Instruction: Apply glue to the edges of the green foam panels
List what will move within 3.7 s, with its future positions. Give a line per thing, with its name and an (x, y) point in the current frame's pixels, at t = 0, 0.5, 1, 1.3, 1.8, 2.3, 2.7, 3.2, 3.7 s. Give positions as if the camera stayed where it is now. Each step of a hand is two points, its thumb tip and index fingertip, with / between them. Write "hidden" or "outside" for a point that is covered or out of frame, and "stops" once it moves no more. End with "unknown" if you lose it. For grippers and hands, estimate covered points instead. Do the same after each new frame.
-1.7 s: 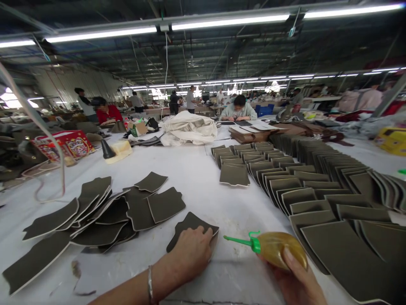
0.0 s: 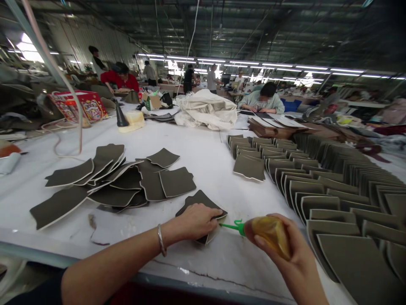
glue bottle with green nozzle: (268, 234) (268, 237) (262, 254) (262, 256) (270, 240) (268, 245) (268, 250) (267, 252) (265, 255)
right hand: (258, 231)/(269, 218) (260, 236)/(269, 223) (259, 248)/(264, 232) (260, 252)/(264, 235) (263, 240)/(273, 226) (263, 245)/(271, 229) (264, 246)/(272, 230) (260, 254)/(266, 238) (260, 254)/(265, 236)

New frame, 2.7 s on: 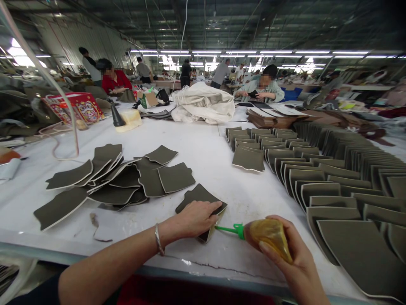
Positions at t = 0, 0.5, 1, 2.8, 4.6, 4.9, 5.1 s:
olive green foam panel: (201, 210) (201, 209) (201, 211) (230, 165) (261, 168) stops
olive green foam panel: (176, 178) (176, 178) (176, 178) (176, 178) (193, 189) (200, 207) (206, 216)
left hand: (216, 216)/(223, 204) (217, 215)/(223, 203) (217, 215)/(222, 203) (215, 160)/(210, 161) (205, 210)/(204, 191) (204, 235)/(214, 221) (187, 230)/(204, 237)
right hand: (262, 234)/(270, 218) (258, 241)/(265, 226) (258, 241)/(264, 224) unknown

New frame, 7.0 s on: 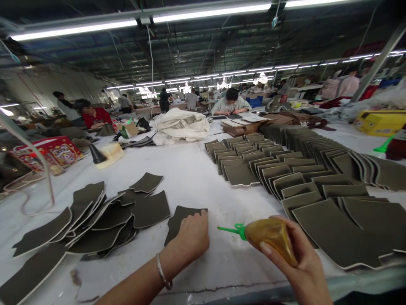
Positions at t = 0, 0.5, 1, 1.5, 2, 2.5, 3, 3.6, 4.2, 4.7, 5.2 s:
glue bottle with green nozzle: (270, 237) (260, 233) (240, 231) (242, 230) (244, 232) (244, 237) (241, 254) (240, 256) (244, 234) (247, 235) (248, 230)
olive green foam panel: (186, 225) (187, 227) (188, 229) stops
right hand: (262, 239)/(273, 220) (253, 234)/(263, 216) (232, 235)/(240, 213) (235, 233)/(244, 214) (237, 233)/(246, 215) (236, 239)/(243, 223) (236, 254)/(242, 234) (236, 252)/(242, 233) (239, 238)/(247, 221) (240, 235)/(250, 217) (242, 233)/(253, 216)

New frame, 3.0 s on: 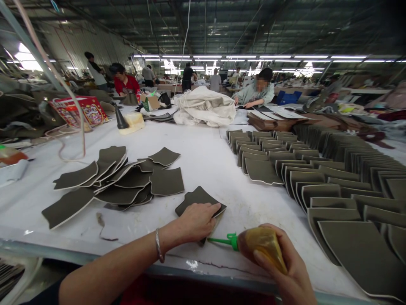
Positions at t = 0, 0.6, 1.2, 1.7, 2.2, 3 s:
glue bottle with green nozzle: (261, 247) (258, 248) (265, 229) (269, 231) (272, 227) (271, 228)
right hand: (257, 245)/(263, 229) (256, 244)/(263, 227) (260, 231)/(270, 217) (262, 229)/(275, 215) (265, 228)/(278, 215) (265, 229)/(274, 217)

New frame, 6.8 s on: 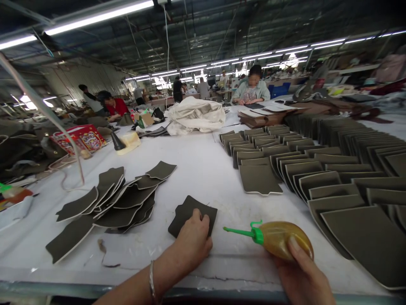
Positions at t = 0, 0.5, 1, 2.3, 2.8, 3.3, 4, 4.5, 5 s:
glue bottle with green nozzle: (284, 241) (281, 239) (250, 223) (250, 230) (249, 235) (245, 247) (249, 231) (252, 224) (248, 234)
left hand: (206, 239)/(207, 227) (204, 227)/(212, 215) (202, 224)/(214, 213) stops
right hand: (289, 238)/(283, 225) (281, 237)/(279, 225) (242, 225)/(253, 205) (242, 228)/(251, 213) (240, 241)/(249, 222) (240, 246)/(248, 227) (242, 231)/(252, 217) (245, 225)/(257, 210) (241, 231)/(250, 219)

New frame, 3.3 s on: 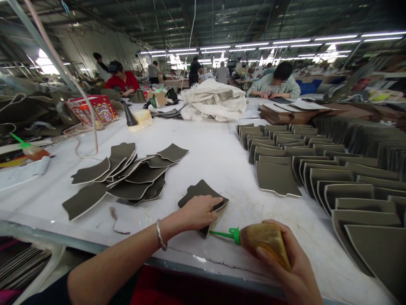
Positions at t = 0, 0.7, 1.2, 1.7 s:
glue bottle with green nozzle: (263, 243) (268, 228) (273, 222) (268, 231)
right hand: (260, 242)/(267, 224) (262, 228)/(272, 214) (267, 222)/(279, 209) (262, 227)/(270, 216)

